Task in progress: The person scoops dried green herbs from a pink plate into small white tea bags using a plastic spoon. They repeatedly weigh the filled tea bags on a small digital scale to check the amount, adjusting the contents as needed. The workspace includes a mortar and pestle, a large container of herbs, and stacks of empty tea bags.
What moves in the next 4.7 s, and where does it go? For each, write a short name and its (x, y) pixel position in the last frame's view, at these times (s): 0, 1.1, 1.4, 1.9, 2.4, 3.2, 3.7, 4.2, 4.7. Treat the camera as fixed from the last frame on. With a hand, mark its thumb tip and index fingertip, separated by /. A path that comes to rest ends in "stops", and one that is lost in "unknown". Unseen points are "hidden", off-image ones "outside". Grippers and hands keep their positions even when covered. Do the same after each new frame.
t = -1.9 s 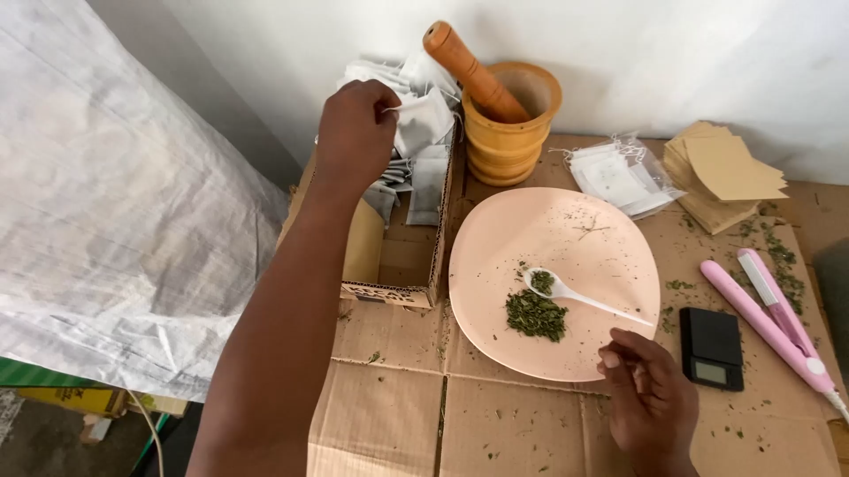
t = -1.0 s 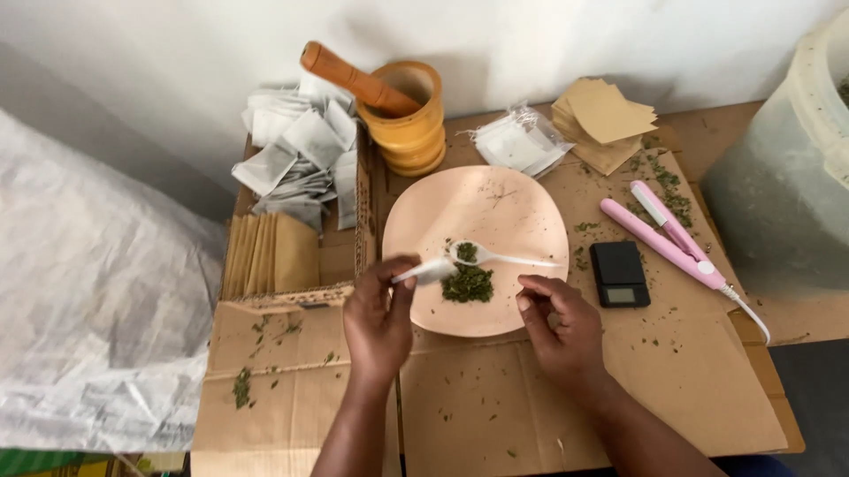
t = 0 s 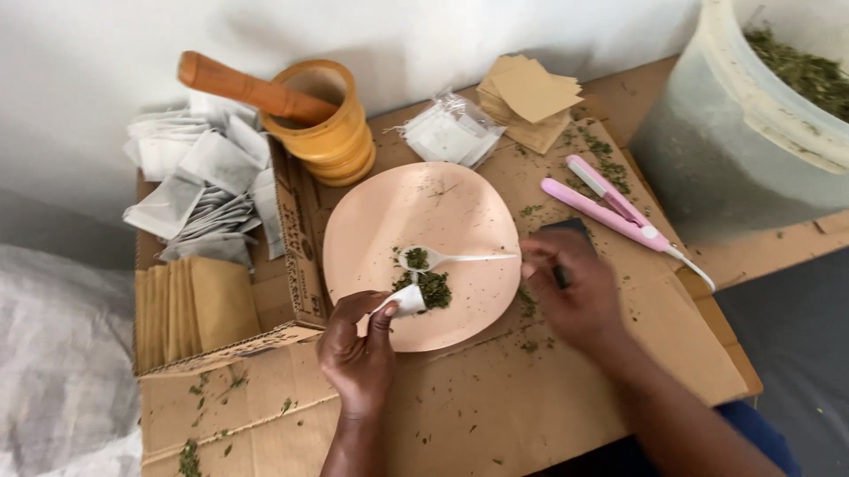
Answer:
right hand: (528, 264)/(525, 243) (607, 272)/(588, 253) (604, 257)/(588, 238) (604, 255)/(585, 238) (603, 258)/(583, 238) (598, 255)/(580, 234) (598, 257)/(579, 233) (598, 256)/(580, 235) (633, 250)/(621, 230)

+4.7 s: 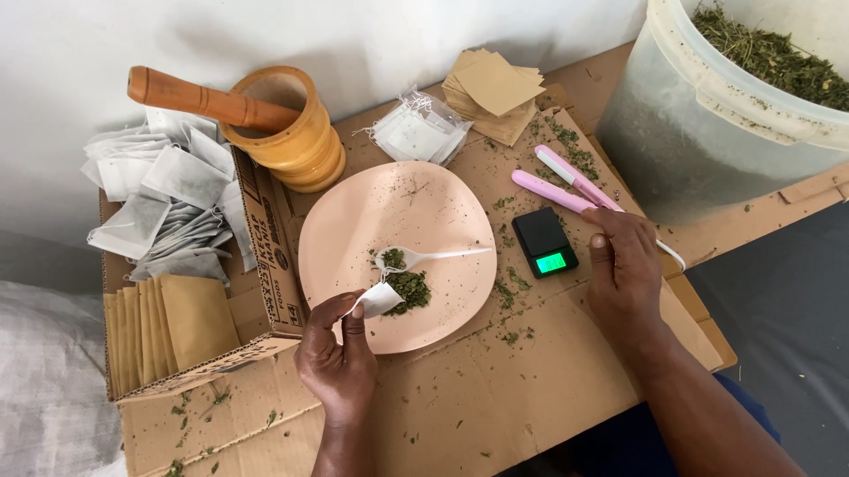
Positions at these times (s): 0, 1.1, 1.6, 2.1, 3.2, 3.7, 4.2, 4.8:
white tea bag: (379, 299) (449, 307) (506, 261) (539, 222) stops
left hand: (354, 308)/(353, 301) (426, 313)/(415, 300) (427, 331)/(409, 304) (366, 388)/(355, 371) (357, 382)/(349, 366) stops
right hand: (601, 233)/(588, 214) (483, 321)/(473, 283) (533, 268)/(526, 257) (560, 227)/(559, 216) (586, 219)/(579, 210) stops

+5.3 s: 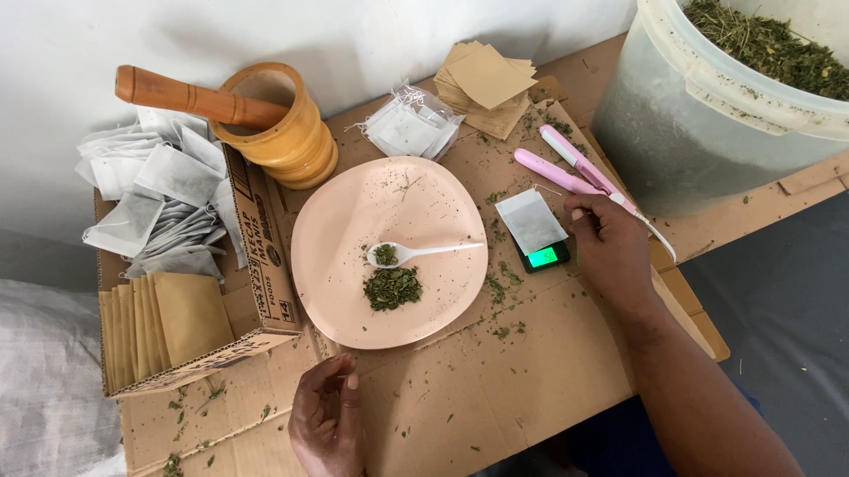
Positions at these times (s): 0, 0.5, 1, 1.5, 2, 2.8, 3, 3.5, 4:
white tea bag: (531, 220) (531, 220) (531, 220) (528, 221) (529, 221) (536, 212) (519, 215) (376, 273) (344, 286)
white plastic spoon: (418, 250) (418, 250) (418, 250) (418, 250) (418, 250) (418, 250) (418, 250) (418, 250) (396, 269)
left hand: (351, 378)/(343, 362) (350, 378)/(344, 361) (351, 378)/(344, 361) (353, 378)/(344, 360) (351, 378)/(345, 361) (348, 381)/(341, 362) (358, 380)/(347, 360) (383, 307)/(353, 260) (325, 283)/(326, 278)
right hand: (580, 214)/(566, 203) (570, 216)/(566, 203) (563, 220)/(561, 208) (559, 224)/(558, 211) (559, 224)/(558, 211) (575, 221)/(565, 207) (553, 229)/(545, 217) (415, 288)/(403, 277) (430, 266)/(424, 248)

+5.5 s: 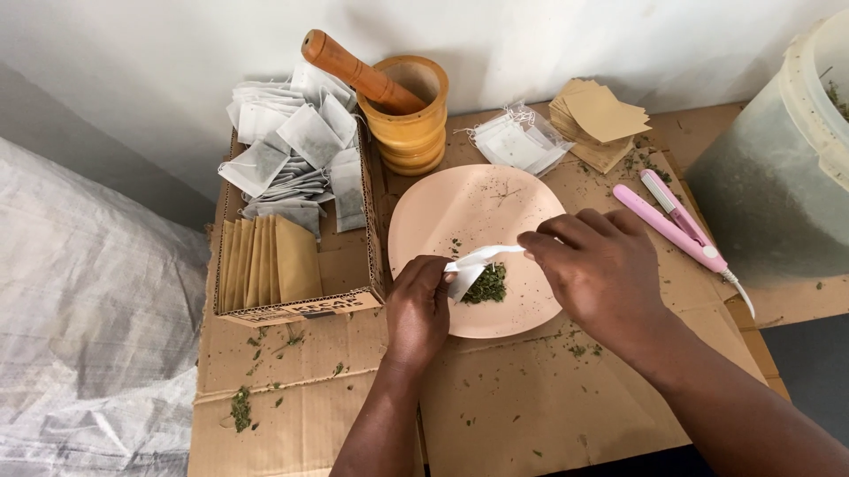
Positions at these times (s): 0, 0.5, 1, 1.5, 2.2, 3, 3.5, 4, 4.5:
white tea bag: (462, 276) (455, 268) (464, 263) (471, 269) (470, 263) (467, 260) (466, 260) (465, 257) (460, 268)
white plastic spoon: (501, 249) (513, 244) (519, 248) (510, 261) (513, 259) (513, 255) (516, 254) (520, 245) (506, 259)
left hand: (451, 271)/(452, 270) (463, 287)/(424, 232) (451, 283)/(430, 254) (450, 278)/(443, 263) (446, 275)/(442, 256) (441, 273)/(438, 255) (440, 272)/(435, 256) (438, 272)/(433, 257) (481, 288)/(443, 240)
right hand: (537, 245)/(522, 244) (540, 248)/(524, 243) (538, 247)/(526, 245) (521, 261)/(510, 258) (527, 256)/(512, 250) (527, 253)/(515, 247) (530, 250)/(518, 244) (538, 245)/(527, 238) (528, 259)/(512, 253)

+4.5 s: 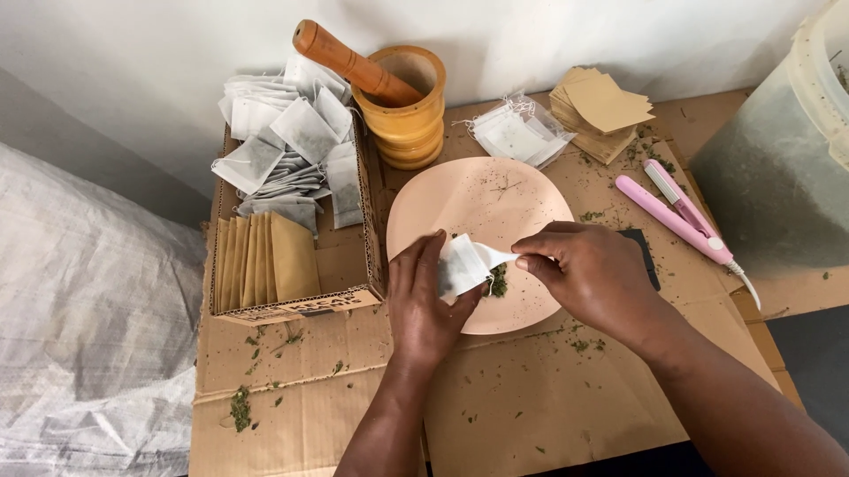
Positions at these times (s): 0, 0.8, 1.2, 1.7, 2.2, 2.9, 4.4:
white tea bag: (460, 265) (451, 271) (446, 270) (419, 275) (422, 269) (434, 270) (477, 268)
white plastic spoon: (507, 257) (508, 259) (512, 255) (522, 245) (516, 259) (506, 250) hidden
left hand: (482, 285)/(442, 236) (450, 289)/(438, 244) (449, 282)/(433, 243) (445, 272)/(423, 245) (448, 269)/(424, 240) (457, 273)/(429, 242) (482, 281)/(467, 268)
right hand: (530, 256)/(513, 250) (532, 260)/(517, 252) (532, 258)/(520, 248) (545, 248)/(534, 236) (539, 258)/(525, 250) (524, 256)/(519, 245) (480, 255)/(487, 255)

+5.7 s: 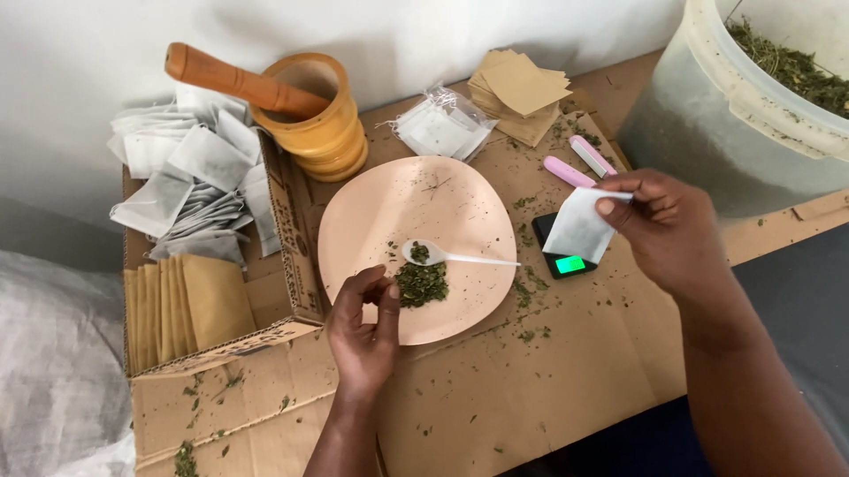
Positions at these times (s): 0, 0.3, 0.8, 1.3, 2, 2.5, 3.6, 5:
white tea bag: (582, 224) (582, 219) (617, 266) (577, 243) (530, 234) (522, 235) stops
left hand: (392, 290)/(383, 271) (390, 293)/(380, 276) (390, 294)/(381, 280) (464, 290)/(462, 271) (513, 243)/(506, 227) (503, 242)/(498, 236) (502, 241)/(495, 236) (502, 242)/(494, 229)
right hand: (602, 205)/(599, 189) (601, 203)/(592, 192) (613, 236)/(593, 238) (585, 215)/(571, 208) (592, 213)/(577, 206) (594, 236)/(568, 217) (592, 236)/(567, 219) (617, 249)/(585, 228)

